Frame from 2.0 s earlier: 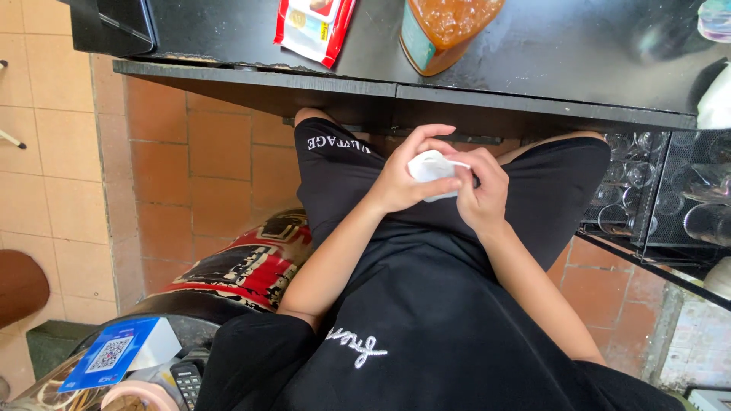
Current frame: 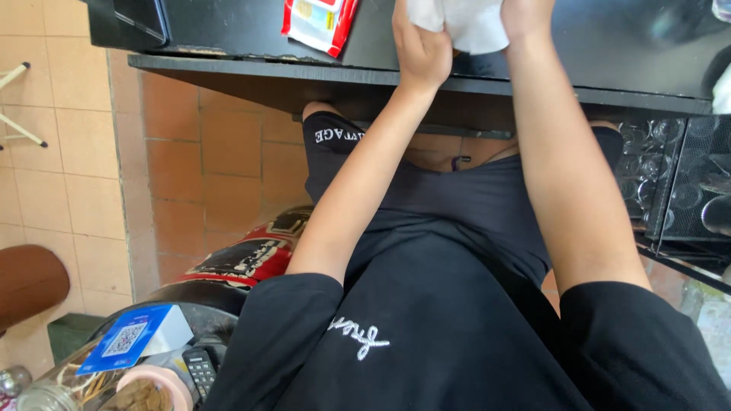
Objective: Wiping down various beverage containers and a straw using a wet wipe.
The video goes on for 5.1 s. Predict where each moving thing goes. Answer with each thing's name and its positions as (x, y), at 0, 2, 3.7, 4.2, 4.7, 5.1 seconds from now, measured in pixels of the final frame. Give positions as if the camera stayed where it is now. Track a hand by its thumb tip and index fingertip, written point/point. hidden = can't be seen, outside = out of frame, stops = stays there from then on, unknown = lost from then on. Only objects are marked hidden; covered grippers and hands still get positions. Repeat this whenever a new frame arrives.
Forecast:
white wet wipe: (463, 21) (482, 33) (482, 33) (482, 33) (475, 42) (428, 59)
left hand: (431, 10)/outside (424, 44)/(430, 22) (420, 47)/(428, 24) (422, 49)/(429, 26) (417, 50)/(424, 31) (384, 61)/(395, 48)

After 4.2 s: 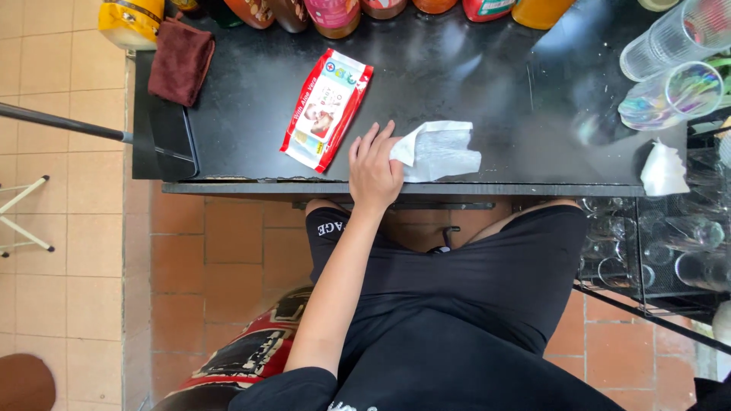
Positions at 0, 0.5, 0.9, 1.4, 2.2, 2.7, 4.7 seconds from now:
white wet wipe: (436, 151) (433, 156) (397, 171) (426, 293) (485, 158) (482, 175) (432, 183)
clear pump bottle: hidden hidden (494, 121) (491, 128) (491, 128) (501, 125) (445, 145)
left hand: (393, 157)/(397, 140) (389, 158)/(393, 143) (363, 169)/(370, 157) (393, 235)/(398, 243) (458, 97)/(436, 85) (498, 185)/(444, 105) (474, 148)/(463, 121)

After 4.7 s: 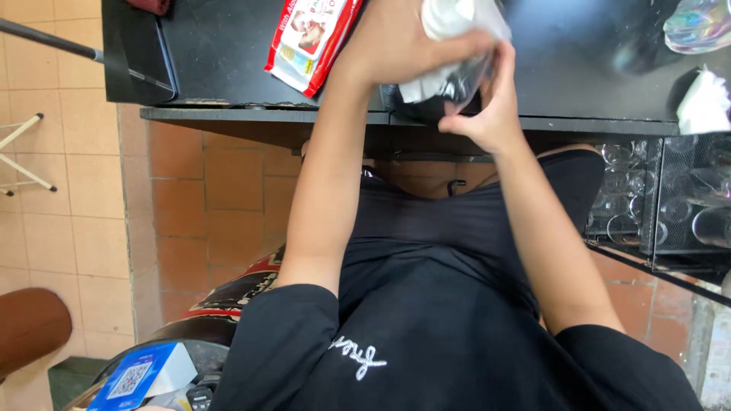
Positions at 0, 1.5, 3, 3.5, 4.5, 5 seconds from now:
white wet wipe: (432, 71) (476, 47) (389, 85) (408, 65) (420, 77) (420, 77)
clear pump bottle: (451, 57) (466, 53) (423, 45) (423, 35) (438, 43) (461, 51)
left hand: (482, 30)/(472, 1) (524, 66)/outside (411, 87)/(357, 35) (451, 70)/(347, 21) (447, 68)/(375, 2) unknown
right hand: (441, 124)/(500, 35) (423, 85)/(453, 33) (439, 110)/(464, 49) (474, 87)/(487, 24) (439, 85)/(468, 40) (434, 84)/(461, 57)

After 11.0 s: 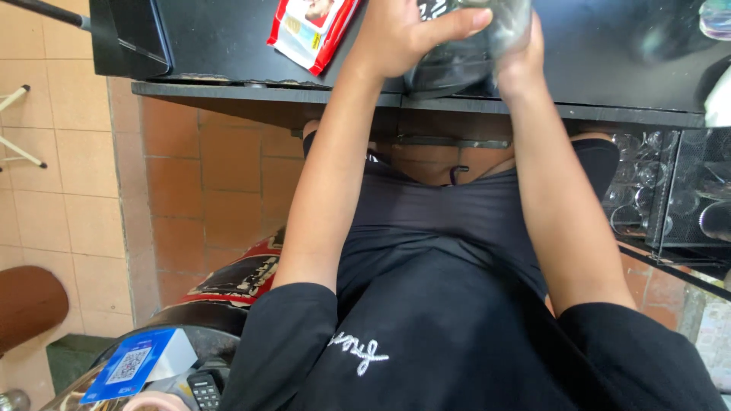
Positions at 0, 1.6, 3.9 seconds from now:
white wet wipe: (509, 34) (576, 66) (611, 63)
clear pump bottle: (459, 48) (544, 27) hidden
left hand: (480, 16)/(472, 10) outside outside
right hand: (514, 11)/outside (580, 66)/(589, 56) (611, 61)/(609, 60)

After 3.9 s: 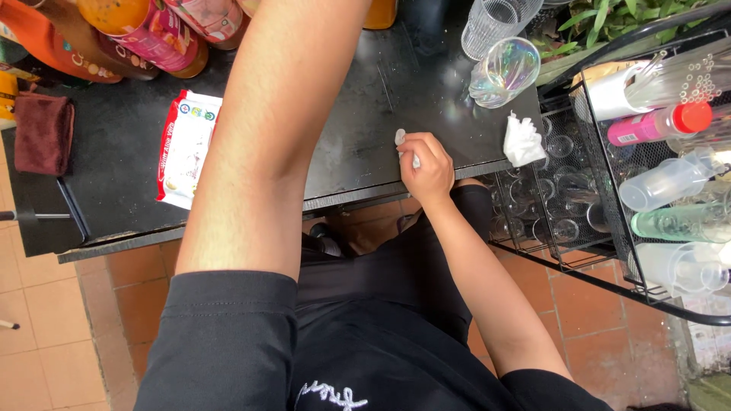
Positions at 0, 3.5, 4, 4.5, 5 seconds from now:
white wet wipe: (408, 148) hidden (396, 187) (423, 236) (328, 280)
mint green bottle with loop strap: hidden hidden (376, 167) (374, 148) (322, 167)
left hand: (375, 32)/outside (405, 175)/(388, 121) (404, 194)/(384, 144) (391, 179)/(352, 142) (320, 289)/(321, 247)

